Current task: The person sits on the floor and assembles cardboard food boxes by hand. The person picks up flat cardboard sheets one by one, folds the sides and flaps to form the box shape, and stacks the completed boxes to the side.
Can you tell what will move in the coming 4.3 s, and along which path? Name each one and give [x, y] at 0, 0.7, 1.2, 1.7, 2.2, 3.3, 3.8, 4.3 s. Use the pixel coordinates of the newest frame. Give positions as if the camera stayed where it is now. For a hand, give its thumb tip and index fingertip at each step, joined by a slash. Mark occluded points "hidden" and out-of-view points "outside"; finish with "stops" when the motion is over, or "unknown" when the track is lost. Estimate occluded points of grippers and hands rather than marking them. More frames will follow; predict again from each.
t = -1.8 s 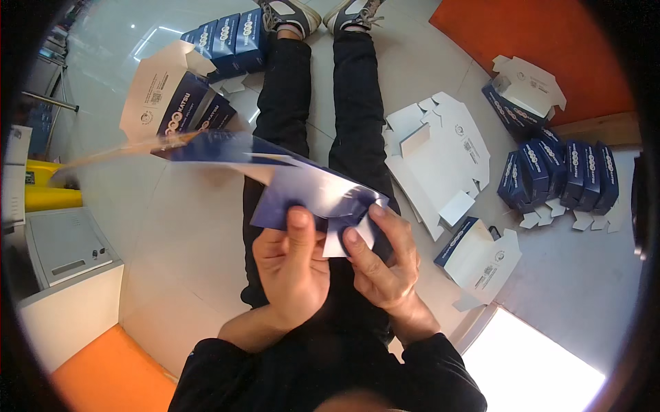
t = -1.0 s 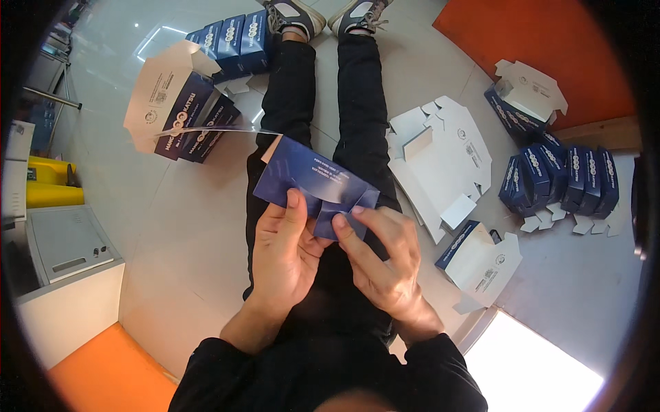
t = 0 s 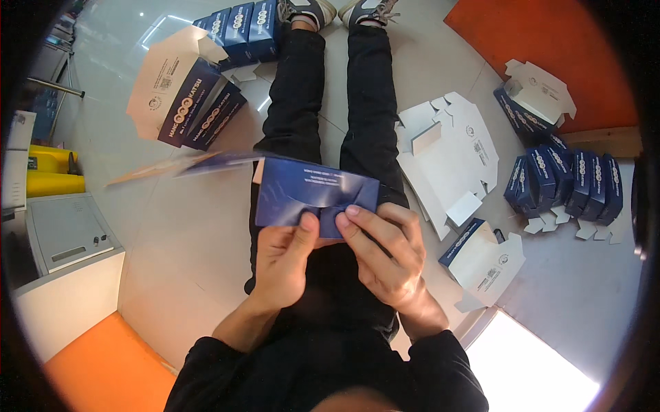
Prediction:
blue and orange cardboard food box: [304, 187] [308, 200] [310, 203] [295, 207] [293, 211] [220, 166] [181, 209] [227, 202]
left hand: [304, 217]/[330, 209] [308, 228]/[331, 211] [315, 231]/[331, 215] [310, 236]/[309, 204] [308, 242]/[319, 213] [355, 208]/[350, 174] [286, 236]/[263, 171] [292, 189]/[286, 121]
right hand: [357, 244]/[342, 219] [362, 249]/[350, 235] [361, 251]/[347, 240] [357, 249]/[348, 235] [356, 246]/[344, 232] [348, 269]/[388, 256] [311, 237]/[312, 245] [274, 210]/[271, 195]

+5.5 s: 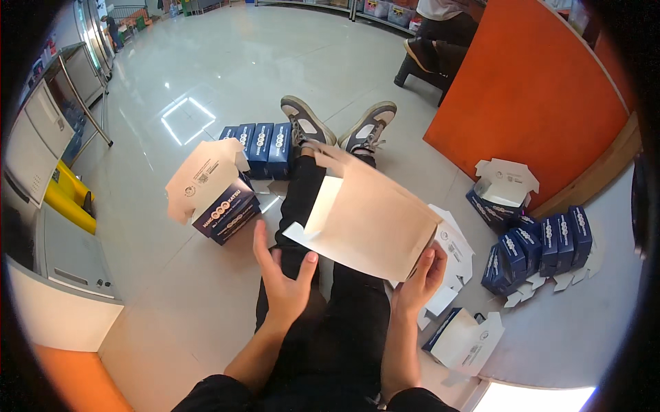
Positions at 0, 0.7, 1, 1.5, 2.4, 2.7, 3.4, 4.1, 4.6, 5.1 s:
blue and orange cardboard food box: [366, 218] [373, 270] [363, 269] [375, 278] [387, 304] [389, 305] [399, 293] [382, 298] [196, 180] [196, 176]
left hand: [312, 253]/[267, 223] [314, 283]/[328, 267] [302, 290]/[327, 271] [316, 284]/[331, 274] [343, 312]/[350, 297] [349, 320]/[352, 292] [355, 293]/[369, 269] [345, 305]/[363, 279] [171, 205]/[173, 196] [160, 197]/[165, 200]
right hand: [425, 253]/[422, 246] [358, 267]/[367, 244] [352, 270]/[361, 249] [350, 278]/[352, 266] [368, 307]/[372, 290] [372, 306]/[368, 295] [397, 302]/[394, 291] [370, 315]/[369, 303] [407, 293]/[405, 285] [402, 305]/[412, 287]

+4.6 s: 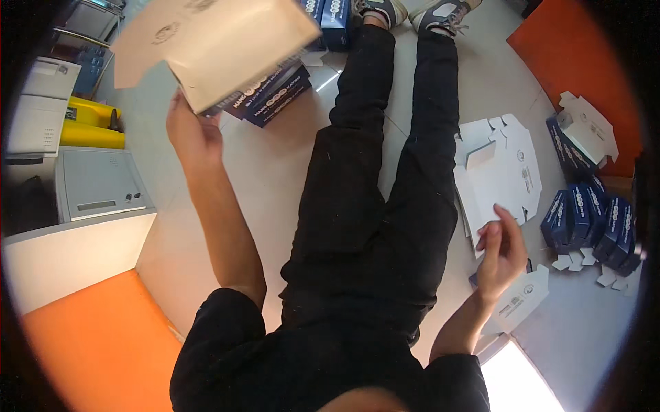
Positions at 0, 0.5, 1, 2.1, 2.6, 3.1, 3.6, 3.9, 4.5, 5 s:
blue and orange cardboard food box: [498, 175] [498, 175] [542, 188] [394, 178] [403, 177] [403, 121] [399, 138] [387, 135] [391, 148] [359, 143]
left hand: [191, 86]/[196, 75] [184, 82]/[193, 85] [175, 96]/[172, 86] [397, 230]/[393, 189] [420, 199]/[420, 188] [422, 151]/[429, 121] [398, 155]/[417, 138] [380, 152]/[405, 140] [383, 170]/[401, 155] [381, 179]/[397, 171]
right hand: [492, 222]/[491, 211] [465, 222]/[480, 205] [536, 223]/[538, 217] [394, 250]/[417, 220] [442, 260]/[479, 241] [453, 217]/[452, 196] [438, 216]/[436, 195] [435, 218]/[428, 190] [435, 225]/[433, 196] [424, 223]/[419, 200]

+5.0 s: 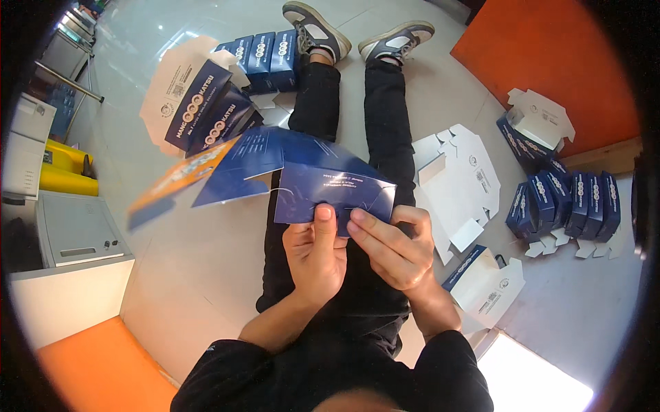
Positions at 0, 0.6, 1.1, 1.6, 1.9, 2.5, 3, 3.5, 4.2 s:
blue and orange cardboard food box: [299, 183] [285, 153] [302, 127] [278, 150] [317, 167] [313, 185] [325, 182] [394, 182] [411, 190]
left hand: [318, 212]/[331, 203] [327, 160]/[334, 140] [360, 144]/[359, 121] [389, 172]/[386, 142] [388, 187]/[386, 153] [373, 200]/[368, 163] [348, 200]/[337, 152] [326, 188]/[332, 144] [334, 220]/[359, 200]
right hand: [369, 243]/[358, 224] [359, 185]/[349, 166] [370, 156]/[373, 137] [361, 199]/[358, 188] [378, 196]/[376, 184] [369, 203]/[370, 187] [396, 169]/[412, 149] [387, 214]/[395, 206] [404, 189]/[399, 172]

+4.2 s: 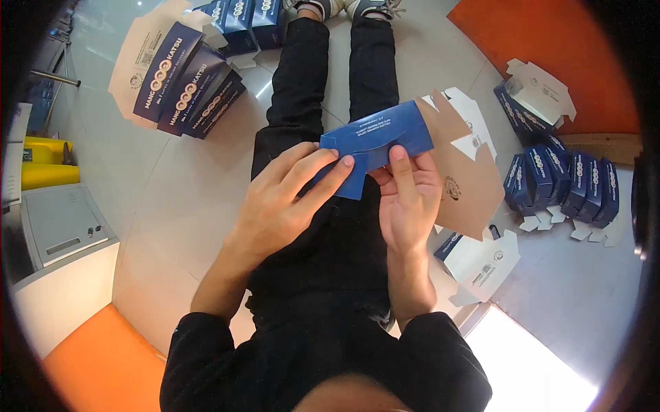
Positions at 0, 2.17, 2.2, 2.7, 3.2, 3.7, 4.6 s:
blue and orange cardboard food box: [407, 152] [399, 183] [400, 185] [178, 146] [184, 191] [182, 184] [182, 184]
blue and orange cardboard food box: [469, 118] [469, 118] [469, 118] [469, 118] [469, 118] [449, 155] [332, 191]
left hand: [320, 185]/[349, 162] [365, 190]/[377, 154] [366, 191]/[378, 155] [176, 188]/[182, 175] [173, 220]/[177, 215] [166, 214]/[162, 213] [266, 223]/[252, 197]
right hand: [402, 150]/[395, 130] [394, 210]/[393, 200] [389, 211]/[388, 200] [427, 182]/[436, 168] [422, 191]/[431, 178] [433, 189]/[435, 181] [375, 224]/[398, 195]

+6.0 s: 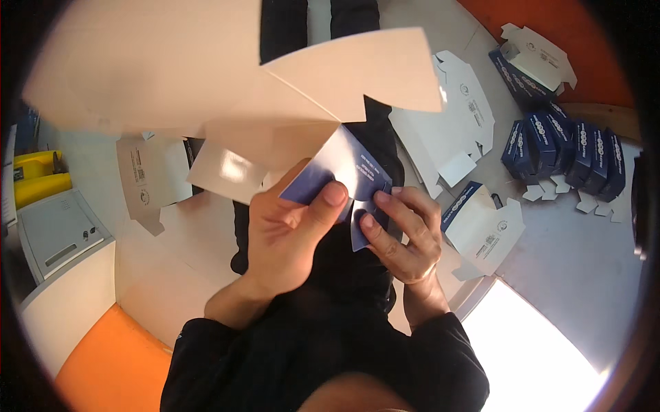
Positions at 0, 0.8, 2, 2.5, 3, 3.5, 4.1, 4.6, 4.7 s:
blue and orange cardboard food box: [278, 124] [280, 163] [185, 151] [245, 167] [250, 161] [236, 183] [241, 194] [235, 183] [240, 209]
left hand: [333, 188]/[343, 169] [302, 205]/[320, 183] [350, 209]/[359, 173] [349, 170]/[342, 148] [315, 156]/[306, 139] [307, 159]/[300, 141] [309, 166]/[307, 145] [336, 186]/[338, 153] [334, 215]/[337, 173]
right hand: [362, 230]/[354, 220] [346, 227]/[342, 218] [353, 236]/[393, 193] [321, 217]/[323, 212] [309, 205]/[310, 197] [311, 222]/[310, 215] [309, 233]/[307, 217] [334, 205]/[337, 187] [326, 212]/[334, 190]

